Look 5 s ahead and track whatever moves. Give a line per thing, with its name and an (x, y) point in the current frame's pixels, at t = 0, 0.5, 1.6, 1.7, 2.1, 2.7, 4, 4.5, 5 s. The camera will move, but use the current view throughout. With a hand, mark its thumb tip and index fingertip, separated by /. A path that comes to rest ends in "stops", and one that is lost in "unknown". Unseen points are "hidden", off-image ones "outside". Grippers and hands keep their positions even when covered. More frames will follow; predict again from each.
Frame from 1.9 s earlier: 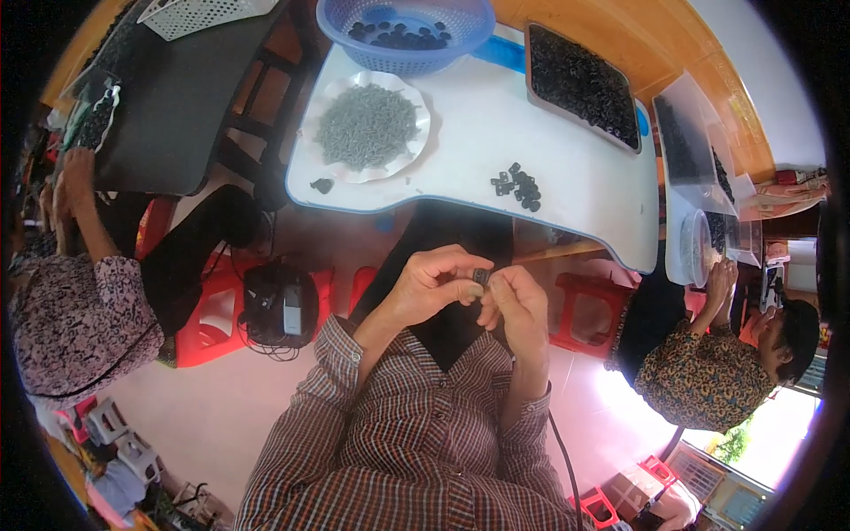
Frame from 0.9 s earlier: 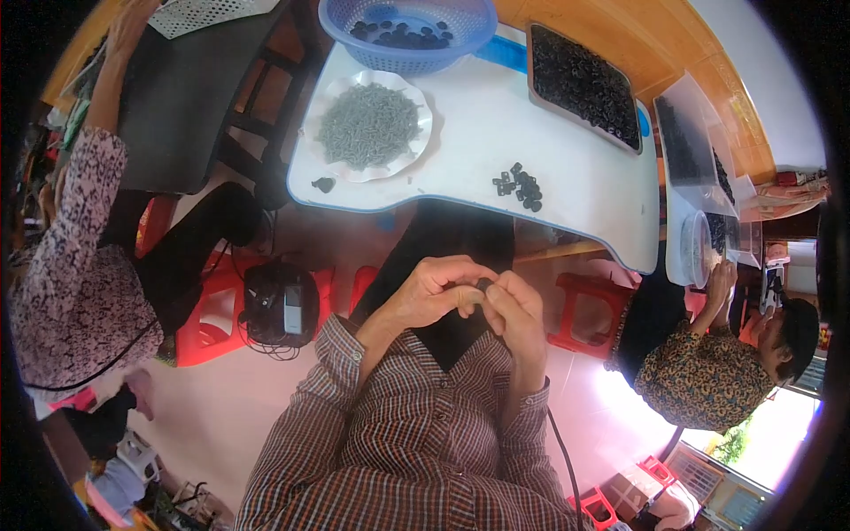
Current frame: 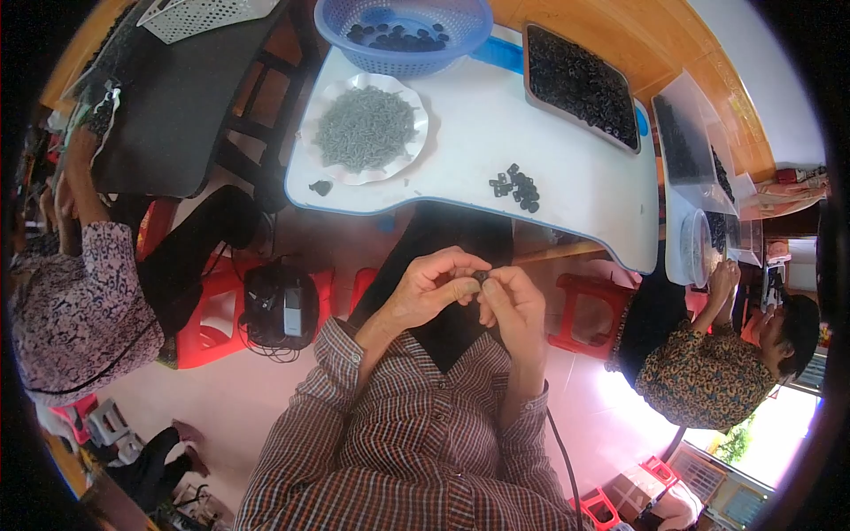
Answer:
right hand: (491, 282)/(486, 282) (494, 276)/(486, 288) (486, 289)/(484, 304) (486, 289)/(485, 303) (483, 287)/(481, 301) (480, 284)/(486, 263) (488, 286)/(492, 272) (489, 287)/(495, 267) (492, 281)/(491, 278)

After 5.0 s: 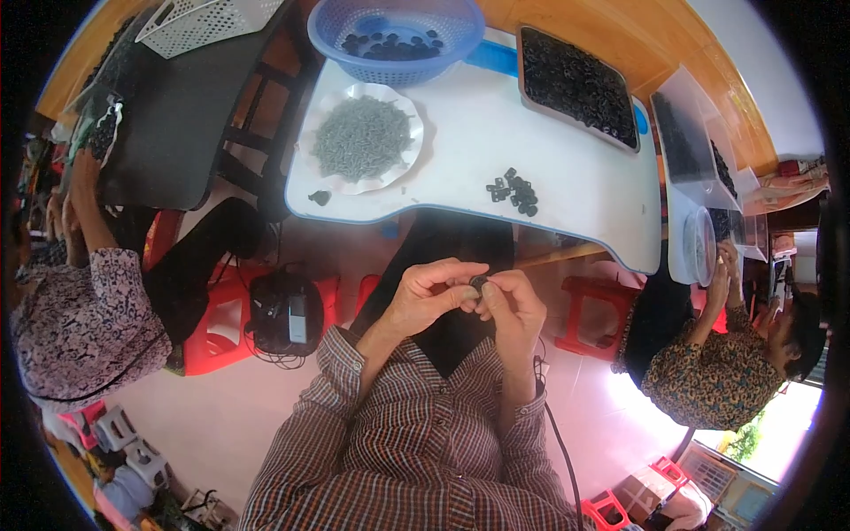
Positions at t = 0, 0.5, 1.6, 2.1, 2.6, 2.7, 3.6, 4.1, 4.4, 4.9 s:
small black plastic clip: (478, 283) (474, 281) (480, 280) (479, 283) (482, 282) (481, 281) (481, 282) (451, 205) hidden hidden
left hand: (470, 291)/(482, 266) (466, 291)/(477, 267) (473, 291)/(481, 267) (476, 294)/(482, 270) (480, 292)/(487, 271) (478, 291)/(487, 270) (478, 291)/(486, 272) (451, 209)/(453, 199) (408, 56)/(398, 53) (471, 187)/(474, 181)

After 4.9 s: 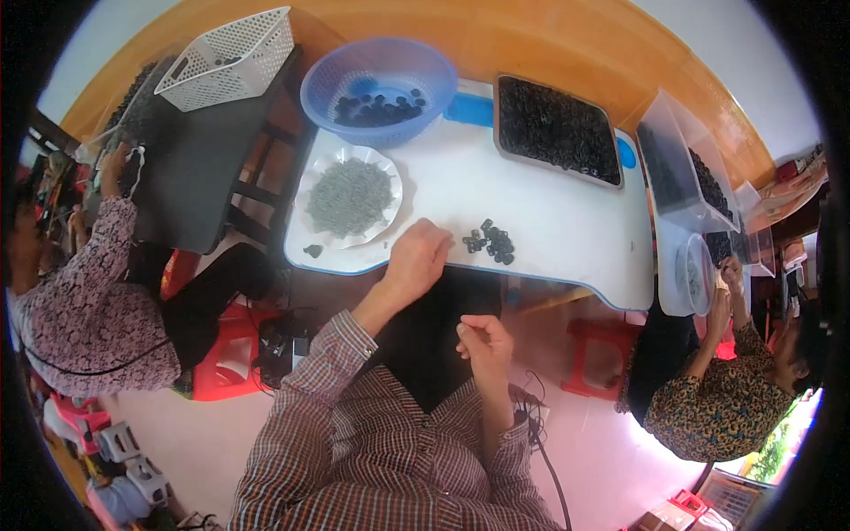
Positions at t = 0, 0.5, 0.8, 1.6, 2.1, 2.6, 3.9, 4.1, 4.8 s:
small black plastic clip base: (466, 240) (466, 240) (456, 242) (449, 278) (446, 301) (446, 307) (453, 312) stops
left hand: (445, 239)/(448, 233) (453, 250)/(459, 241) (453, 251)/(452, 243) (447, 286)/(445, 284) (444, 302)/(448, 304) (442, 303)/(449, 309) (446, 306)/(449, 316) (446, 309)/(445, 315) (398, 266)/(395, 251)

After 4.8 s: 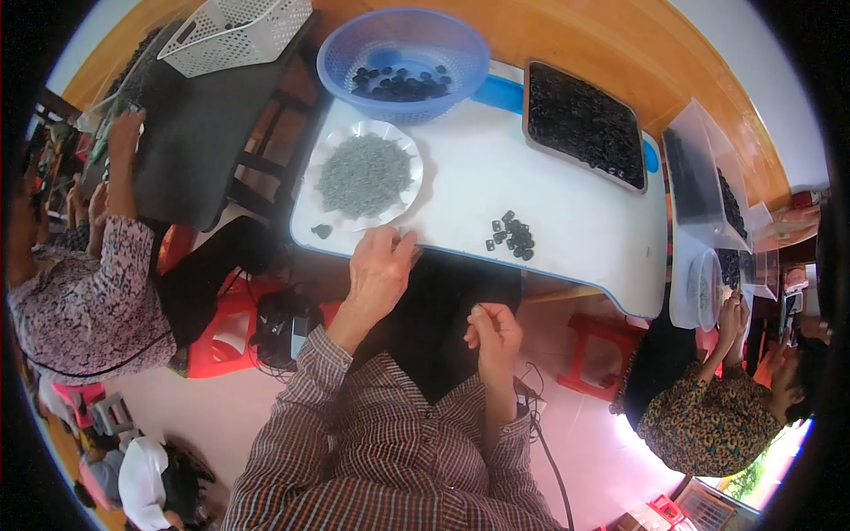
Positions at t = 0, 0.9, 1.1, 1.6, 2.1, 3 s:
small black plastic clip base: (477, 305) (477, 306) (476, 305) (473, 312) (468, 316) (467, 320)
left hand: (414, 252)/(412, 236) (425, 272)/(426, 266) (447, 292)/(448, 286) (454, 306)/(461, 301) (453, 309)/(461, 304) (455, 309)/(463, 315)

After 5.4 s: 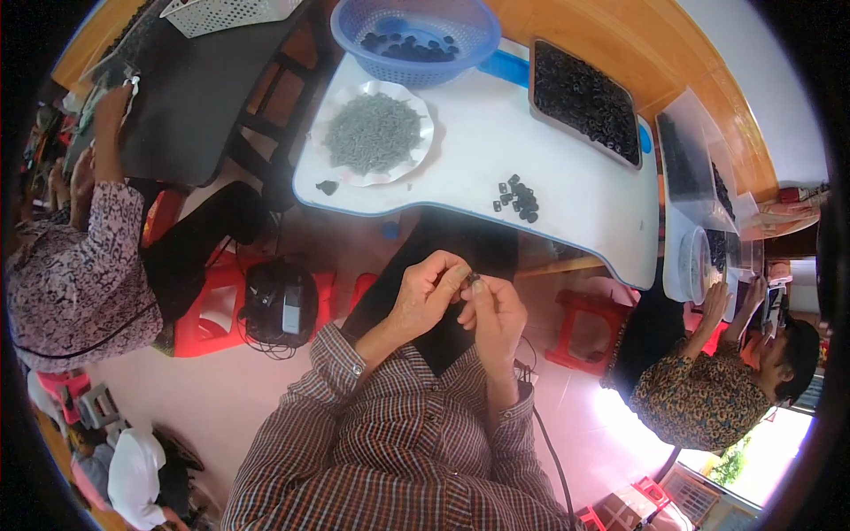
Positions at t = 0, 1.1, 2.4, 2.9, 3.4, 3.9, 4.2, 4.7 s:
small black plastic clip base: (473, 277) (481, 274) (494, 267) (495, 265) (498, 265) (494, 264) (501, 265) hidden
left hand: (462, 268)/(466, 271) (470, 265)/(473, 271) (476, 256)/(477, 256) (474, 230)/(471, 227) (478, 218)/(475, 212) (481, 221)/(483, 207) (497, 218)/(505, 204) (506, 212)/(523, 203)
right hand: (481, 286)/(475, 281) (486, 281)/(481, 282) (500, 273)/(495, 276) (501, 270)/(496, 273) stops

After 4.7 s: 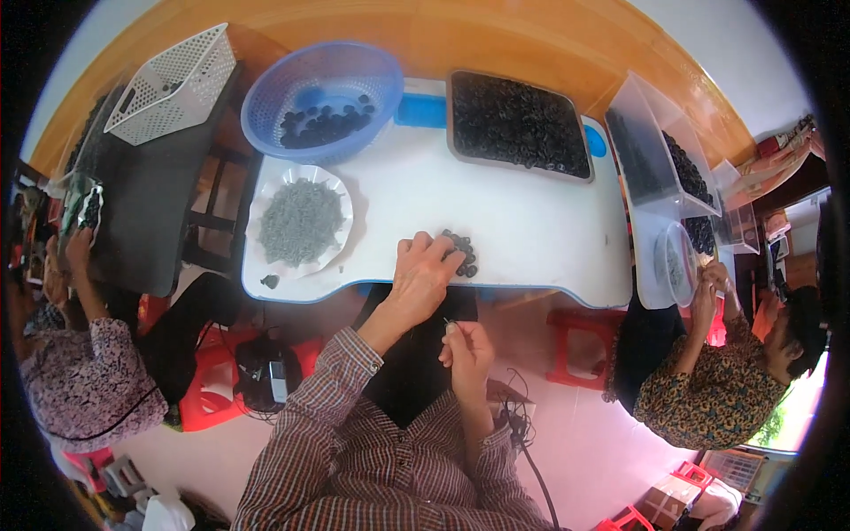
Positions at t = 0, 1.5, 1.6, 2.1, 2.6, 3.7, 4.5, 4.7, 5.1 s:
small black plastic clip base: hidden (436, 329) (441, 325) (445, 328) (443, 331) (419, 338) stops
small black plastic clip cap: hidden (414, 315) (418, 318) (426, 330) (422, 328) (400, 323) stops
left hand: (444, 269)/(461, 256) (409, 325)/(420, 299) (415, 329)/(421, 300) (424, 337)/(426, 313) (422, 339)/(428, 314) (388, 324)/(405, 307) (390, 327)/(403, 312) stops

